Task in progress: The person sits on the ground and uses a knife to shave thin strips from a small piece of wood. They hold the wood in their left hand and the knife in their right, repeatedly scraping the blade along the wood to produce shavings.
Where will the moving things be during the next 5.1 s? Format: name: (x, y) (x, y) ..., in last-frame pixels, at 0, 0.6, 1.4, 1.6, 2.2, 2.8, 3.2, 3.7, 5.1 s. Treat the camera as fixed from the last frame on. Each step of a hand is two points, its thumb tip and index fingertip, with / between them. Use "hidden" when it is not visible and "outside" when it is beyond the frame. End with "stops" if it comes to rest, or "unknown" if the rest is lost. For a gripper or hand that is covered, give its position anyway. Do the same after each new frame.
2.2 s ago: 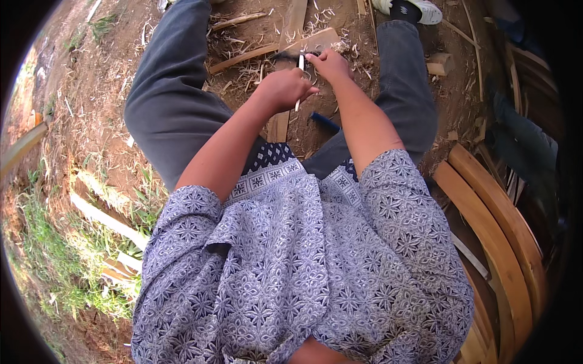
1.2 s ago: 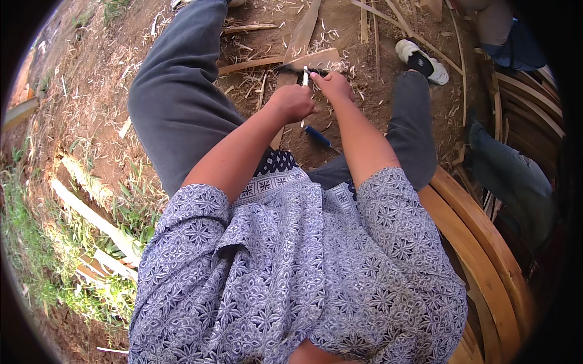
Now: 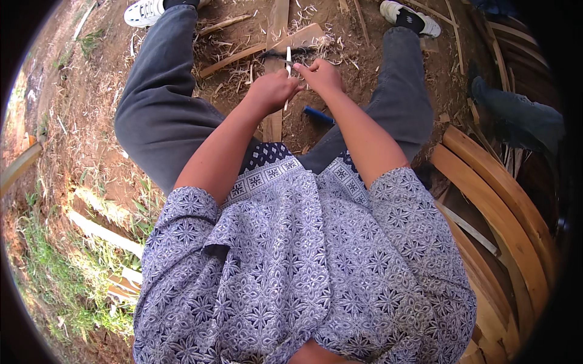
small knife: (294, 64) (297, 56) (297, 57) (294, 65) (293, 50) (290, 62) (294, 50) (291, 65) (288, 63)
right hand: (296, 67)/(311, 74) (297, 58)/(311, 65) (296, 59)/(313, 67) (296, 67)/(314, 74) (291, 53)/(305, 60) (291, 65)/(303, 73) (294, 52)/(303, 63) (294, 67)/(311, 75) (287, 66)/(305, 71)

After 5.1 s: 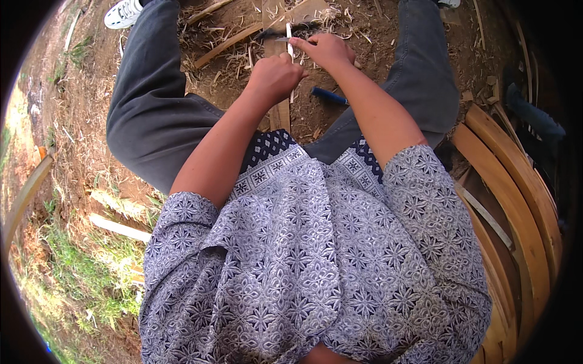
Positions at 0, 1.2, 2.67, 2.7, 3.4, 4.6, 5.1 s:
thin pale wooden stick: (291, 56) (261, 11) (268, 12) stops
small knife: (291, 40) (285, 31) (289, 23) (287, 23) (284, 24) stops
left hand: (306, 76)/(288, 75) (258, 9)/(259, 6) (261, 10)/(261, 6) (260, 10)/(261, 6) (258, 7)/(256, 6) stops
right hand: (290, 44)/(311, 47) (288, 48)/(292, 34) (277, 40)/(280, 18) (277, 40)/(280, 18) (281, 43)/(282, 25) stops

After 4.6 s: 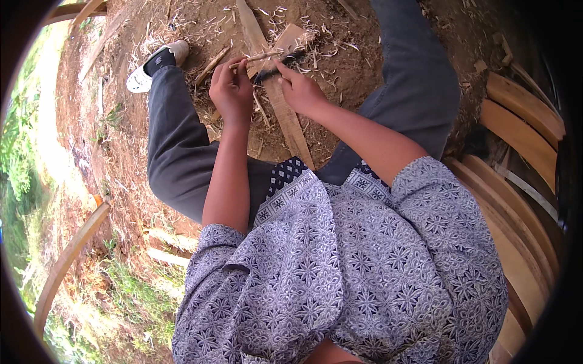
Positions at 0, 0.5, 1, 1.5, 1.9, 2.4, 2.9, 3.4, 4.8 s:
small knife: (277, 63) (276, 63) (275, 63) (280, 61) (285, 68) (262, 65) (266, 64) (274, 62) (274, 64)
left hand: (246, 61)/(243, 58) (245, 61)/(243, 59) (247, 61)/(245, 59) (245, 62)/(242, 60) (248, 63)/(243, 64) (246, 68)/(240, 69) (249, 70)/(243, 73) (250, 71)/(244, 73) (248, 74)/(242, 78)
right hand: (280, 82)/(275, 62) (279, 82)/(274, 63) (279, 79)/(275, 59) (287, 78)/(280, 62) (290, 79)/(287, 66) (270, 70)/(271, 67) (271, 72)/(271, 69) (279, 68)/(278, 65) (281, 71)/(282, 69)

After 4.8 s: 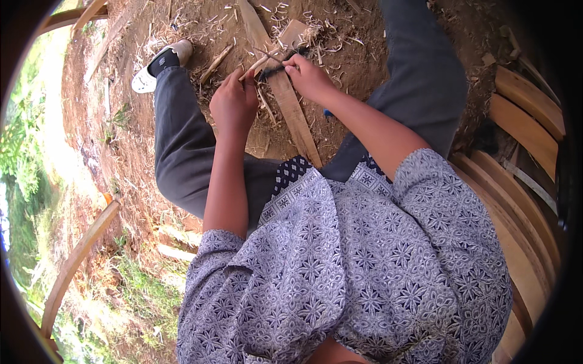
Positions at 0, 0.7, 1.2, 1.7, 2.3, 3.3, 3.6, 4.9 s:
small knife: (277, 60) (278, 59) (282, 58) (278, 60) (266, 64) (262, 65) (266, 64) (284, 58)
right hand: (284, 67)/(286, 65) (286, 66)/(287, 64) (285, 65)/(286, 64) (285, 67)/(287, 66) (274, 67)/(274, 64) (274, 72)/(273, 68) (280, 74)/(282, 71) (285, 68)/(287, 66)

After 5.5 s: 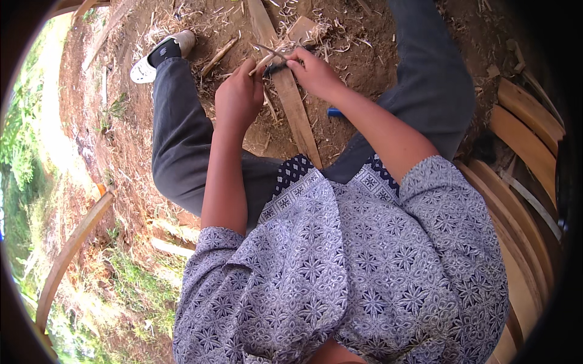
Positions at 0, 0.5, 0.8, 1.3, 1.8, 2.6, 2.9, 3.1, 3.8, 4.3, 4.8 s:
small knife: (278, 55) (278, 54) (273, 55) (278, 54) (266, 63) (284, 56) (288, 65) (279, 62) (312, 15) (307, 33) (285, 57)
flat wooden block with a black edge: (298, 35) (298, 35) (298, 35) (298, 35) (298, 35) (298, 35) (295, 37) (299, 40) (298, 41) (291, 49) (293, 49)
left hand: (262, 70)/(254, 74) (258, 64)/(250, 71) (255, 63)/(248, 70) (255, 65)/(250, 69) (250, 62)/(244, 70) (258, 65)/(251, 72) (261, 69)/(253, 78) (256, 66)/(250, 69) (262, 61)/(255, 69) (267, 61)/(259, 69) (271, 64)/(264, 73)
right hand: (289, 63)/(291, 60) (292, 63)/(292, 61) (284, 64)/(286, 60) (289, 65)/(290, 63) (282, 66)/(284, 64) (289, 65)/(291, 63) (294, 69)/(293, 68) (289, 69)/(289, 66) (311, 24)/(317, 17) (309, 42)/(313, 35) (291, 63)/(293, 61)

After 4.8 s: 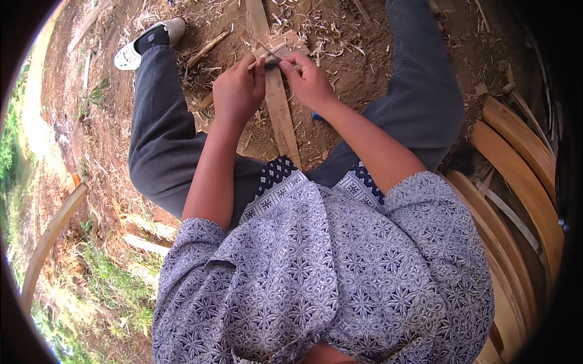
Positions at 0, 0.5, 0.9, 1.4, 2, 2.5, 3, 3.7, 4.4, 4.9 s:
thin pale wooden stick: (266, 56) (264, 56) (266, 57) (269, 59) (268, 57) (269, 57) (266, 60) (271, 59) (269, 57) (258, 47)
small knife: (276, 57) (285, 58) (268, 56) (270, 62) (291, 57) (279, 58) (284, 63) (273, 66) (273, 59) (277, 58)
right hand: (282, 63)/(283, 62) (286, 67)/(288, 67) (282, 67)/(284, 67) (281, 71)/(282, 71) (292, 64)/(295, 64) (285, 69)/(288, 67) (284, 72)/(286, 73) (287, 74)/(289, 72) (283, 66)/(285, 66) (286, 65)/(290, 65)

